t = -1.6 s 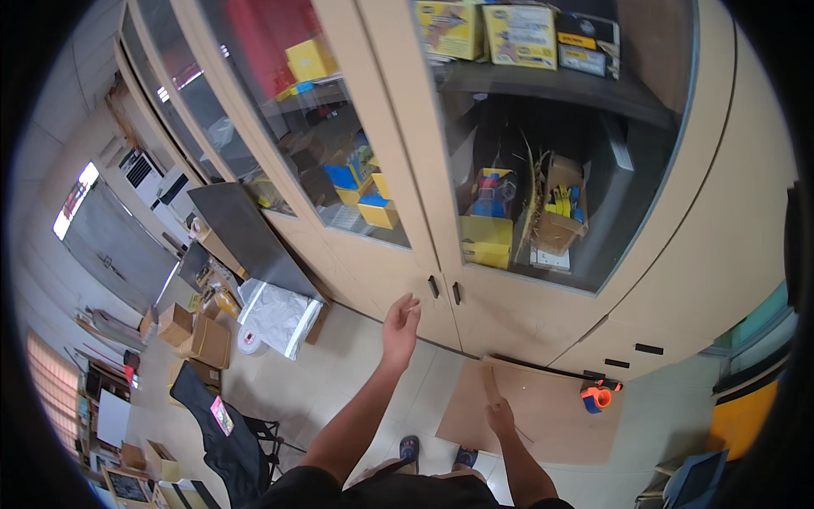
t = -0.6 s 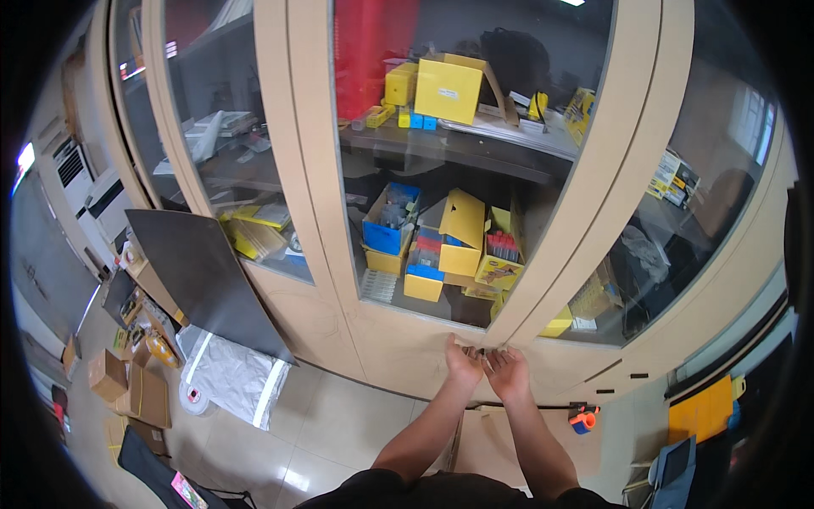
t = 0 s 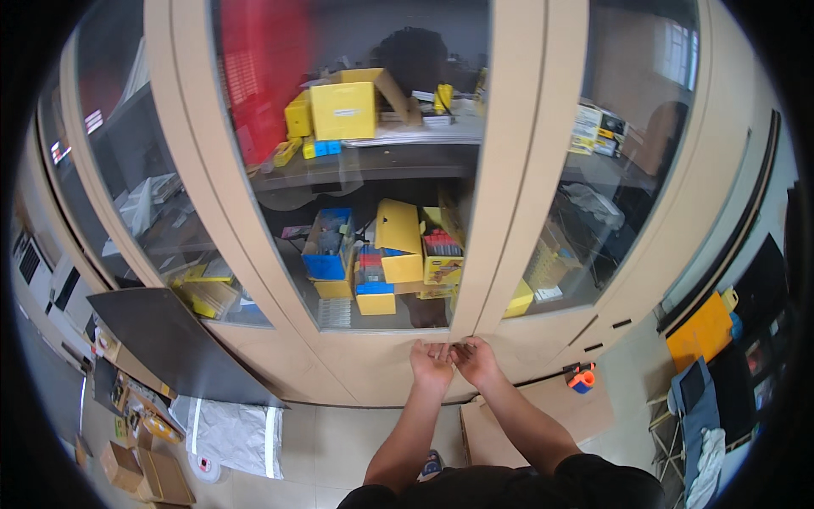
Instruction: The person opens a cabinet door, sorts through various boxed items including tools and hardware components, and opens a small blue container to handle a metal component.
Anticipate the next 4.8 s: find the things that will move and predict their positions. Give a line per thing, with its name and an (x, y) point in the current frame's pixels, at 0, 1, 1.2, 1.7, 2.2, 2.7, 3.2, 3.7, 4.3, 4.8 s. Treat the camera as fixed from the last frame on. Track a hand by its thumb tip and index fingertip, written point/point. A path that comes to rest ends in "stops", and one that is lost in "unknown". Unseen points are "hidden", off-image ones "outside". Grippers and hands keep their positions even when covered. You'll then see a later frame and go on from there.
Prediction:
glass cabinet door with beige frame, left-hinged: (356, 140) (316, 280) (208, 353) (140, 390) (170, 382) (340, 288) stops
glass cabinet door with beige frame, right-hinged: (617, 153) (617, 153) (617, 153) (607, 173) (662, 246) (698, 299) (702, 298) (684, 316) stops
yellow cardboard box with flip lid: (516, 299) (516, 299) (516, 299) (516, 299) (516, 299) (516, 299) (516, 299) (501, 294) (490, 287) (492, 284)
left hand: (413, 340)/(431, 338) (383, 423)/(398, 417) (359, 450)/(369, 444) (297, 472)/(308, 464) (288, 488)/(292, 476) (307, 468)/(315, 465) (479, 333)/(475, 309) (473, 281)/(472, 275) (460, 283)/(464, 273) (460, 283)/(464, 272)
right hand: (467, 337)/(460, 339) (434, 451)/(425, 438) (444, 427)/(432, 396) (489, 289)/(486, 273) (536, 383)/(543, 370) (613, 434)/(611, 426) (631, 440)/(648, 422) (588, 400)/(591, 384) (503, 346)/(498, 323) (504, 351)/(497, 333)

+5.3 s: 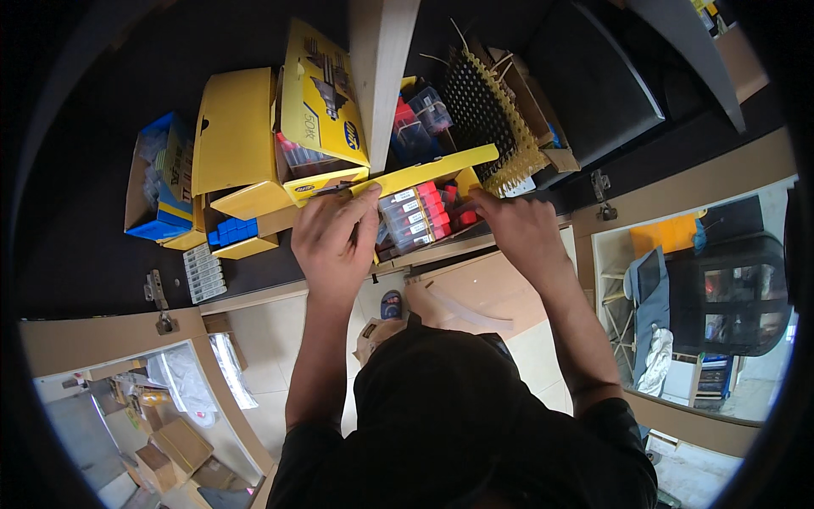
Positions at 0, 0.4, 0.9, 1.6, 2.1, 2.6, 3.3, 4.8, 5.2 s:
small clear case with red cap: (469, 210) (482, 194) (481, 203) hidden hidden hidden hidden hidden hidden
open brown cardboard box: (534, 117) (534, 117) (534, 117) (554, 122) (561, 126) stops
woven straw fan: (491, 117) (491, 117) (491, 117) (491, 117) (448, 105) (450, 103) (457, 97) (457, 97) (477, 167)
bundle of yellow router bit cases: hidden hidden hidden (561, 115) (511, 98) (590, 123) (641, 227) (568, 125) (488, 141)
left hand: (372, 205)/(374, 188) (374, 205)/(376, 190) (367, 205)/(367, 191) (541, 179)/(559, 140) (496, 179)/(495, 155) (507, 180)/(500, 151) (584, 226)/(582, 185) (545, 144)/(540, 94) (479, 162)/(454, 128)
right hand: (490, 208)/(480, 193) (516, 193)/(507, 182) (500, 211)/(494, 190) (532, 197)/(532, 170) (506, 130)/(505, 123) (563, 147)/(580, 118) (596, 245)/(625, 197) (537, 251)/(546, 217) (551, 213)/(562, 185)

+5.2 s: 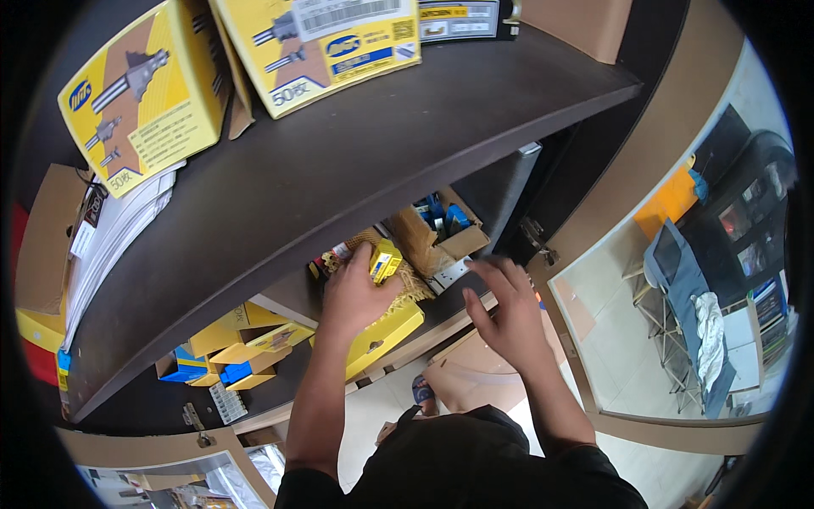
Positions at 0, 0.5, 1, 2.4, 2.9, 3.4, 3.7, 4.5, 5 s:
open brown cardboard box: (438, 229) (431, 255) (417, 256) stops
woven straw fan: (397, 277) hidden hidden (326, 235) stops
bundle of yellow router bit cases: (384, 261) (375, 241) (357, 266) (357, 283) (360, 284) (361, 285) (357, 284) (353, 282) (352, 280)
bundle of yellow router bit cases: hidden (418, 272) (418, 272) hidden hidden (428, 260) (450, 254) (456, 260) (460, 261)
left hand: (396, 273)/(371, 248) (405, 233)/(380, 226) (385, 267)/(364, 244) (390, 272)/(367, 264) (392, 272)/(370, 262) (395, 273)/(373, 265) (390, 271)/(368, 264) stops
right hand: (469, 297)/(470, 267) (444, 300)/(431, 291) (438, 324)/(430, 296) (437, 288)/(425, 260) (444, 278)/(441, 267) (444, 267)/(440, 242) (481, 260)/(465, 235) (475, 284)/(470, 246) (485, 283)/(481, 249)

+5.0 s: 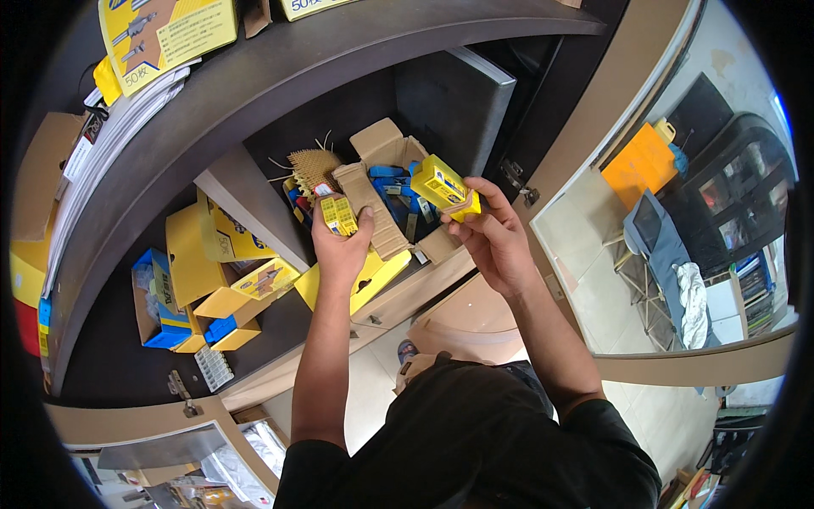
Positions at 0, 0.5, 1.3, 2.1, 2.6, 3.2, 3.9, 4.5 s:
bundle of yellow router bit cases: (337, 214) (337, 216) (337, 217) (348, 215) (344, 216) (342, 215) (344, 214) (356, 212)
bundle of yellow router bit cases: (444, 188) (430, 197) (432, 192) (398, 208) stops
small bit case with blue cap: hidden hidden hidden (386, 165) (411, 177) (408, 184) (416, 148) hidden
right hand: (469, 211)/(463, 179) (451, 222)/(450, 194) (443, 202)/(427, 167) (392, 170)/(398, 168) (437, 162)/(422, 152) (436, 163)/(425, 170) (426, 165)/(438, 144) (459, 202)/(452, 189)

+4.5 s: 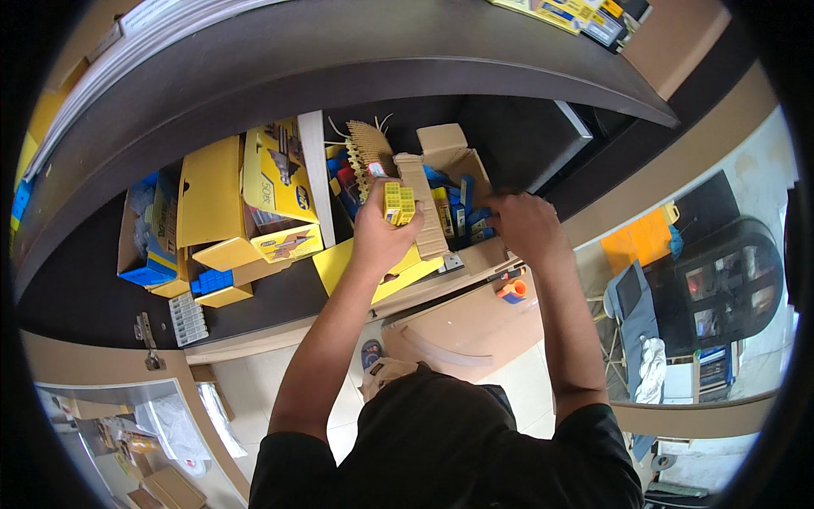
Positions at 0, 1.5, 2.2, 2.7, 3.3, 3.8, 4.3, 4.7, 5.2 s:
bundle of yellow router bit cases: (398, 202) (391, 203) (386, 201) (385, 202) (386, 201) (397, 197) (438, 185) (486, 200) (487, 217)
bundle of blue bit cases: (481, 224) (495, 201) (492, 206) (476, 171) hidden hidden hidden hidden hidden
left hand: (421, 206)/(404, 191) (419, 203)/(399, 192) (415, 202)/(398, 190) (413, 207)/(394, 194) (414, 207)/(401, 180) (417, 208)/(386, 165) (422, 214)/(398, 170) (421, 209)/(409, 181) (417, 204)/(406, 180)
right hand: (493, 224)/(490, 210) (513, 225)/(515, 190) (523, 211)/(504, 204) (484, 190)/(500, 172) (413, 216)/(417, 170) (394, 220)/(404, 185) (442, 188)/(445, 160) (502, 189)/(475, 165) (511, 204)/(469, 186)

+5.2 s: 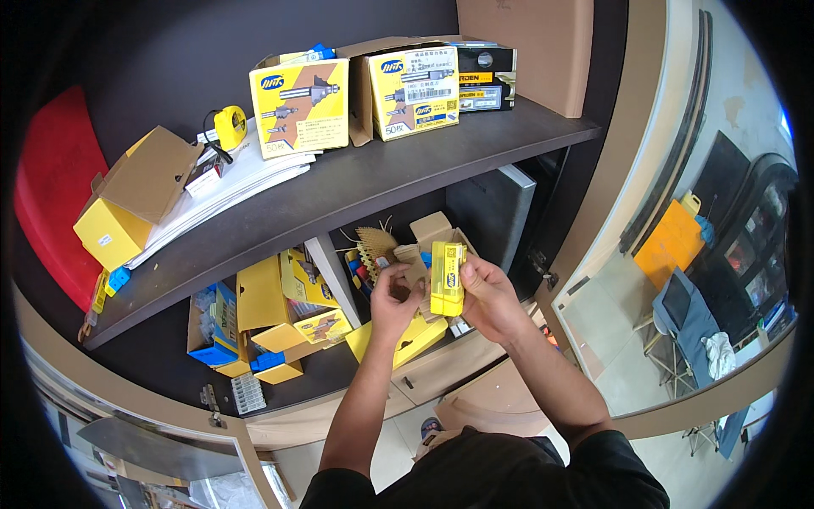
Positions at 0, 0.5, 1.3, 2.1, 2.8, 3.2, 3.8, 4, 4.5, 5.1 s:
open brown cardboard box: (430, 265) (430, 265) (430, 265) (446, 256) (453, 279) (450, 277) (439, 259) stops
woven straw fan: (375, 247) (375, 247) (376, 256) (391, 273) stops
bundle of yellow router bit cases: (446, 277) (448, 277) (455, 268) (465, 284) (465, 284) (465, 284) hidden hidden hidden hidden
left hand: (421, 283)/(408, 265) (421, 282)/(408, 265) (413, 285)/(396, 250) (405, 331)/(408, 321) (409, 333)/(412, 323) (402, 339)/(405, 323) (421, 431)/(418, 416) (422, 448)/(420, 433) (443, 503)/(436, 491) (354, 489)/(349, 478)
right hand: (468, 263)/(438, 259) (457, 262)/(445, 253) (443, 278)/(451, 250) (479, 275)/(471, 268) (469, 338)/(462, 332) (459, 333)/(458, 327) (478, 301)/(488, 269) (463, 289)/(467, 251) (461, 415)/(451, 407) (329, 432)/(314, 431)

